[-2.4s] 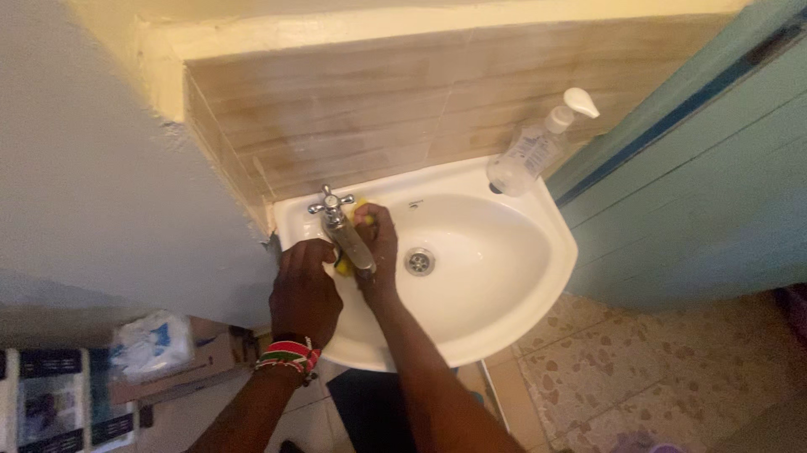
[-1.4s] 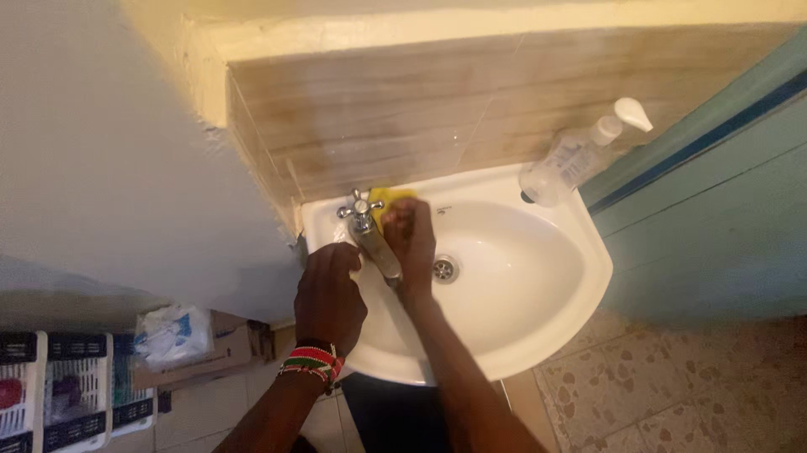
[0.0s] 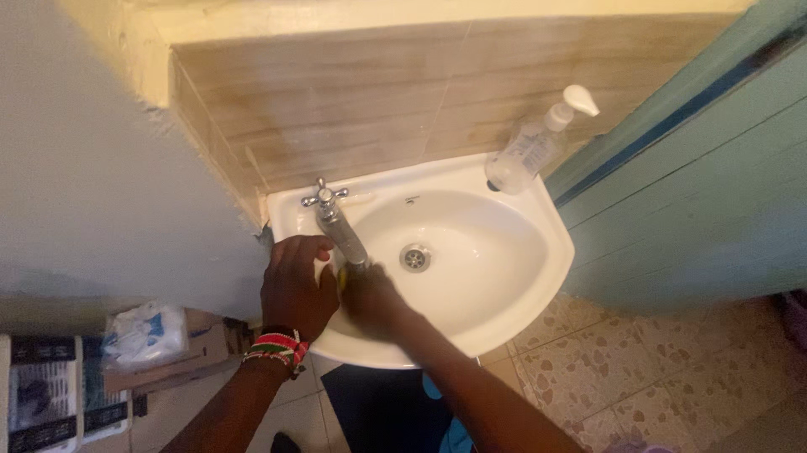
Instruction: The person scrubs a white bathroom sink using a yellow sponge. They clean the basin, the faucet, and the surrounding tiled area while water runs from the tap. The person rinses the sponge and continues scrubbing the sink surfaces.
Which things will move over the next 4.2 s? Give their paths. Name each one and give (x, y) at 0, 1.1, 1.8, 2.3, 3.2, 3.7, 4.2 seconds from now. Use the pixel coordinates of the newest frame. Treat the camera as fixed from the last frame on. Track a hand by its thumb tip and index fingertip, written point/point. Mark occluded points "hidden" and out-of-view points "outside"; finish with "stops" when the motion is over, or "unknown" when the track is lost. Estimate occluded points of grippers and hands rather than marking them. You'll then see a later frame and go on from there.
yellow sponge: (343, 279) (404, 278) (430, 249) (432, 241) hidden hidden hidden
right hand: (344, 292)/(350, 280) (354, 269)/(361, 255) (432, 267)/(430, 250) (436, 264)/(437, 257) (352, 259)/(360, 249) (324, 310)/(336, 294) (322, 313)/(318, 312)

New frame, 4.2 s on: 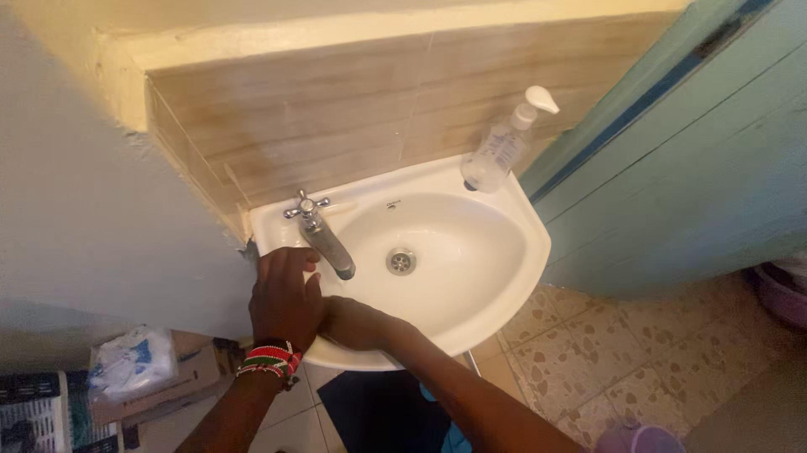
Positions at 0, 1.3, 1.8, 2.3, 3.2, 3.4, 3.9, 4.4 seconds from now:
yellow sponge: hidden hidden (483, 286) (392, 295) (386, 308) (392, 295) (430, 269) (428, 270)
right hand: (310, 326)/(306, 325) (325, 340)/(326, 339) (430, 300)/(435, 294) (339, 284)/(343, 267) (333, 304)/(337, 292) (342, 285)/(345, 267) (413, 282)/(414, 265) (412, 285)/(413, 274)

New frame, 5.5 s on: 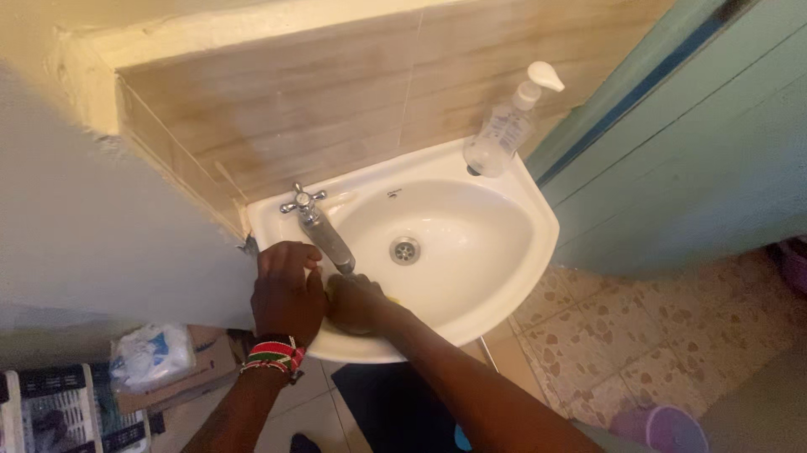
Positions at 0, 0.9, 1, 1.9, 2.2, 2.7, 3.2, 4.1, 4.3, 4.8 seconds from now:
yellow sponge: (359, 299) (360, 288) (358, 291) (344, 285) (332, 291) (337, 244) (322, 254) (336, 230) (324, 248) (337, 234)
left hand: (313, 271)/(316, 258) (315, 257)/(316, 248) (318, 262)/(318, 248) (324, 307)/(331, 282) (320, 294)/(316, 275) (317, 302)/(310, 257) (318, 295)/(305, 250) (320, 305)/(310, 251) stops
right hand: (330, 307)/(342, 301) (338, 297)/(343, 289) (338, 294)/(344, 288) (329, 290)/(334, 283) (320, 274)/(319, 277) (329, 243)/(333, 232) (319, 243)/(325, 241) (331, 229)/(336, 220) (319, 243)/(329, 230) (327, 234)/(338, 222)

